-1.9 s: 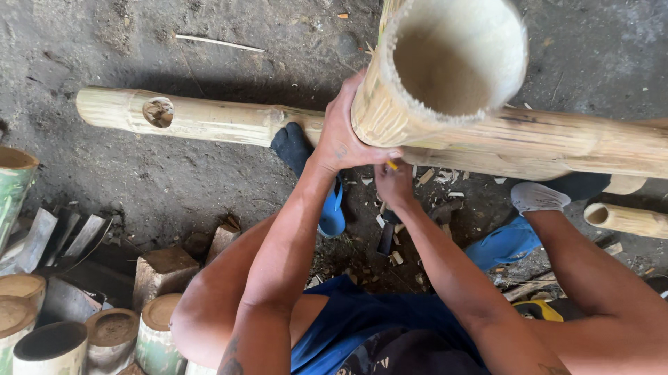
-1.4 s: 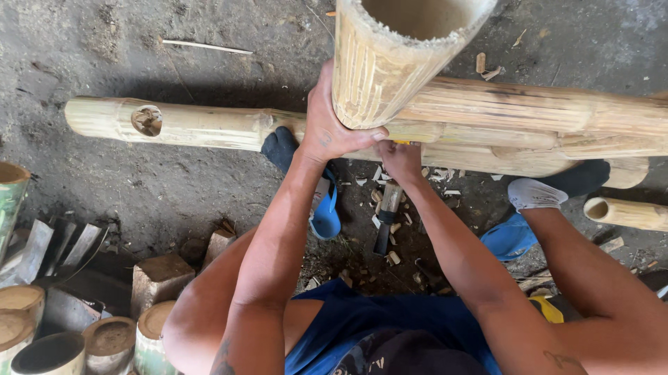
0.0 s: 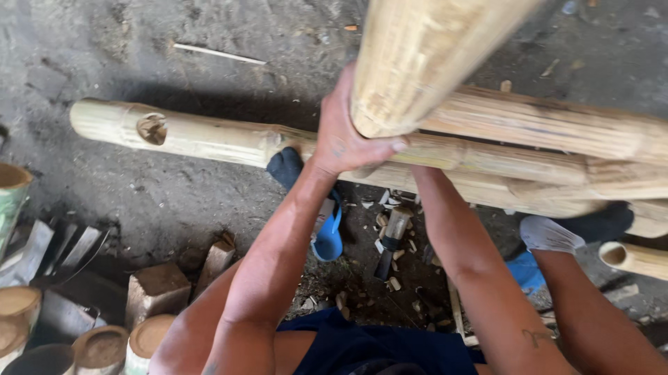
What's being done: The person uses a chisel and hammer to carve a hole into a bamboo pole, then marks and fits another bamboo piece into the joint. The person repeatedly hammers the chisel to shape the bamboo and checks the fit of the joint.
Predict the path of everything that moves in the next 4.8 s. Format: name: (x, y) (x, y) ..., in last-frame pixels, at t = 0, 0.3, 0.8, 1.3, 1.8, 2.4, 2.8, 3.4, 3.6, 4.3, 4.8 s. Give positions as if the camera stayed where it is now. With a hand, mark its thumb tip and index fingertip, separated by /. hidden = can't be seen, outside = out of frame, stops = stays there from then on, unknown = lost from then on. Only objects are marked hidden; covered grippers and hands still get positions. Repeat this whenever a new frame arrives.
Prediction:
ladder-shaped bamboo frame: (532, 123) (565, 128) (600, 175) (546, 147) (489, 131) (464, 143) (452, 132) (466, 144) (467, 140) (465, 145) (458, 144)
yellow pencil: hidden hidden (414, 186) (655, 216) (632, 211) (550, 191) (539, 190) (531, 197) (533, 199) (532, 195) (526, 193)
left hand: (407, 143)/(379, 55) (408, 138)/(380, 58) (415, 175)/(400, 105) (400, 168)/(373, 100) (545, 204)/(575, 164) (530, 196)/(544, 158) (528, 193)/(526, 156) (538, 198)/(537, 162) (542, 201)/(543, 162) (543, 205)/(536, 171) (538, 202)/(529, 172)
right hand: (387, 112)/(387, 106) (390, 139)/(392, 133) (412, 179)/(407, 189) (604, 204)/outside (583, 208)/(640, 171) (527, 200)/(551, 166) (519, 194)/(541, 164) (514, 194)/(539, 166) (516, 198)/(537, 170) (516, 200)/(534, 170) (513, 196)/(524, 177)

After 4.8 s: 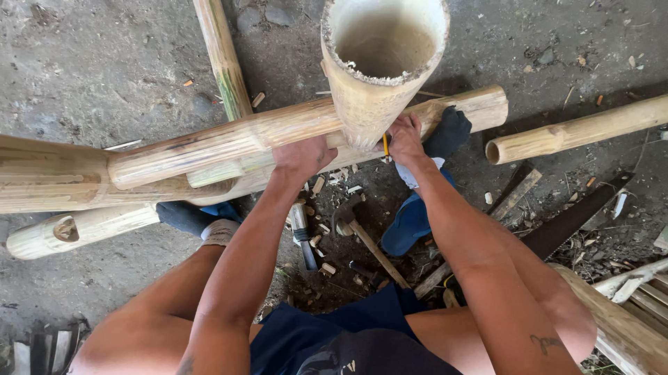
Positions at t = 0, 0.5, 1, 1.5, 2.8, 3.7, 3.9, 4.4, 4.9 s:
ladder-shaped bamboo frame: (230, 143) (223, 152) (199, 168) (188, 168) (75, 36) (159, 32) (155, 42) (158, 47) outside
yellow pencil: (385, 144) (402, 164) (350, 170) (388, 166) hidden hidden (381, 79) (412, 97) (428, 81)
left hand: (335, 154)/(318, 133) (332, 153)/(317, 132) (335, 155)/(322, 134) (336, 153)/(328, 137) (326, 135)/(321, 108) (322, 134)/(309, 108) (316, 129)/(303, 108) (330, 86)/(339, 53) (368, 61)/(374, 35)
right hand: (376, 152)/(375, 132) (388, 151)/(391, 141) (347, 173)/(349, 155) (378, 161)/(375, 152) (342, 97)/(338, 87) (358, 96)/(355, 90) (368, 94)/(366, 95) (375, 109)/(401, 73) (395, 78)/(418, 63)

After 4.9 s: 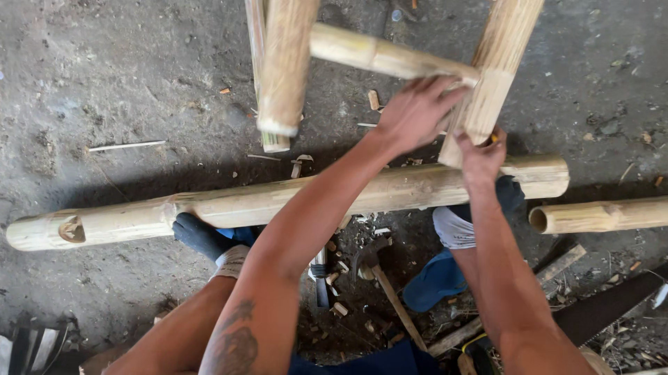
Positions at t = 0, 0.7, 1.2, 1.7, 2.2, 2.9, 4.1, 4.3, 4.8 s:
ladder-shaped bamboo frame: (391, 57) (418, 85) stops
long bamboo pole with hole: (294, 200) (302, 193) (358, 193) stops
yellow pencil: (494, 138) (330, 182) (409, 177) (365, 258) (353, 273) stops
wooden-handled chisel: (319, 271) (319, 271) (319, 271) (338, 273) (311, 241) (244, 209) (233, 228) (239, 222) (240, 224)
claw hammer with wooden handle: (394, 297) (394, 297) (394, 297) (394, 297) (416, 299) (409, 280) (87, 251) (55, 246) outside
left hand: (443, 116)/(459, 90) (251, 226)/(244, 174) (317, 229)/(312, 181) (350, 259)/(333, 237) (334, 223)/(323, 210) (264, 176)/(257, 172) (272, 194)/(268, 188) (274, 192)/(272, 187) (281, 196)/(274, 184)
right hand: (461, 130)/(488, 119) (338, 220)/(327, 173) (407, 217)/(401, 174) (377, 274)/(362, 255) (398, 285)/(412, 270) (400, 275)/(405, 269) (169, 245)/(171, 224) (144, 249)/(141, 227) (98, 264)/(102, 244)

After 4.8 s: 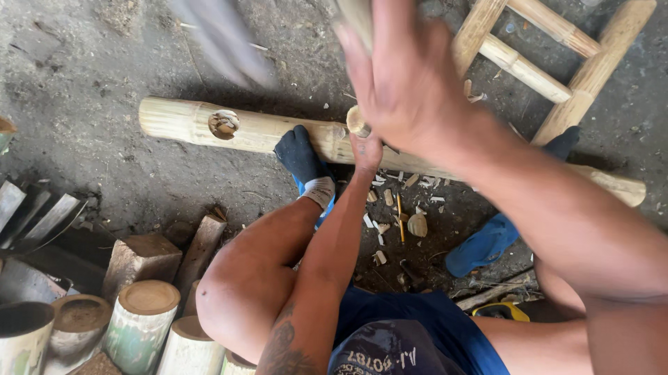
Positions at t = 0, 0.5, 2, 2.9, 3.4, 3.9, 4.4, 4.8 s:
wooden-handled chisel: (363, 127) hidden (469, 98) (492, 123) (489, 140) stops
claw hammer with wooden handle: (350, 16) (289, 9) (457, 196) (637, 238) (651, 224) (665, 240) (640, 210) (516, 200)
left hand: (381, 123)/(376, 111) (379, 124)/(371, 111) (468, 106)/(453, 86) (494, 145)/(503, 119) (481, 160)/(486, 131) (475, 160)/(477, 142) stops
right hand: (365, 77)/(377, 61) (341, 73)/(351, 56) (447, 189)/(447, 191) (635, 222)/(641, 212) outside outside/(664, 218) (625, 210)/(620, 199) (499, 202)/(508, 190)

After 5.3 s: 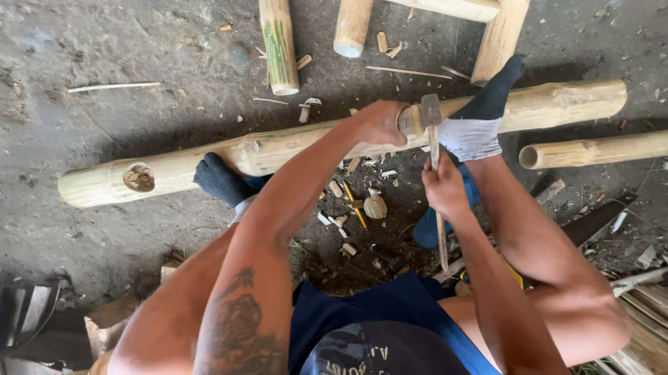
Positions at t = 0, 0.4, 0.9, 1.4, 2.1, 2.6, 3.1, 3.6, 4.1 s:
wooden-handled chisel: (400, 122) (392, 112) (291, 99) (285, 104) (308, 91) (291, 111) (304, 98) (278, 110) (283, 107)
claw hammer with wooden handle: (436, 172) (440, 181) (427, 189) (423, 186) (415, 153) (404, 131) (318, 39) (181, 28) hidden
left hand: (397, 146)/(405, 124) (412, 123)/(410, 92) (295, 76)/(287, 66) (281, 82)/(273, 75) (326, 81)/(319, 72) (304, 94)/(296, 87) (323, 94)/(314, 82) (286, 98)/(281, 92) (293, 97)/(290, 89)
right hand: (422, 169)/(424, 165) (428, 182)/(431, 177) (415, 188)/(417, 183) (409, 185)/(412, 180) (404, 156)/(405, 151) (389, 140)/(392, 134) (318, 84)/(311, 48) (230, 77)/(203, 28) (184, 55)/(161, 23)

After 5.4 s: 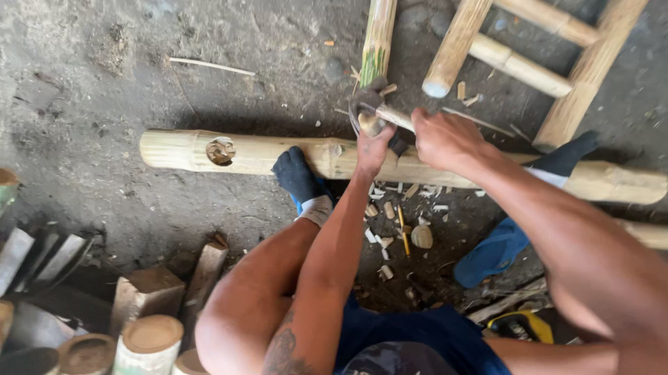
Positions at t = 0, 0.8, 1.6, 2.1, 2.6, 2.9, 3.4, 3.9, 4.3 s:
wooden-handled chisel: (379, 131) (436, 97) (466, 132) (478, 146) (476, 147) (471, 148) (470, 146) (468, 149) (445, 118)
claw hammer with wooden handle: (407, 121) (483, 203) (636, 220) (667, 225) outside (491, 207) (483, 200) (474, 201) (474, 216)
left hand: (391, 123)/(388, 111) (450, 105)/(442, 93) (482, 151)/(487, 116) (480, 163)/(484, 134) (476, 165)/(477, 140) (475, 168)/(481, 129) (468, 167)/(477, 144) (468, 169)/(477, 149) (466, 130)/(464, 107)
right hand: (427, 136)/(425, 122) (473, 203)/(476, 201) (622, 199)/(625, 202) outside outside (497, 192)/(496, 196) (493, 196)/(493, 195) (476, 198)/(477, 194) (465, 214)/(467, 211)

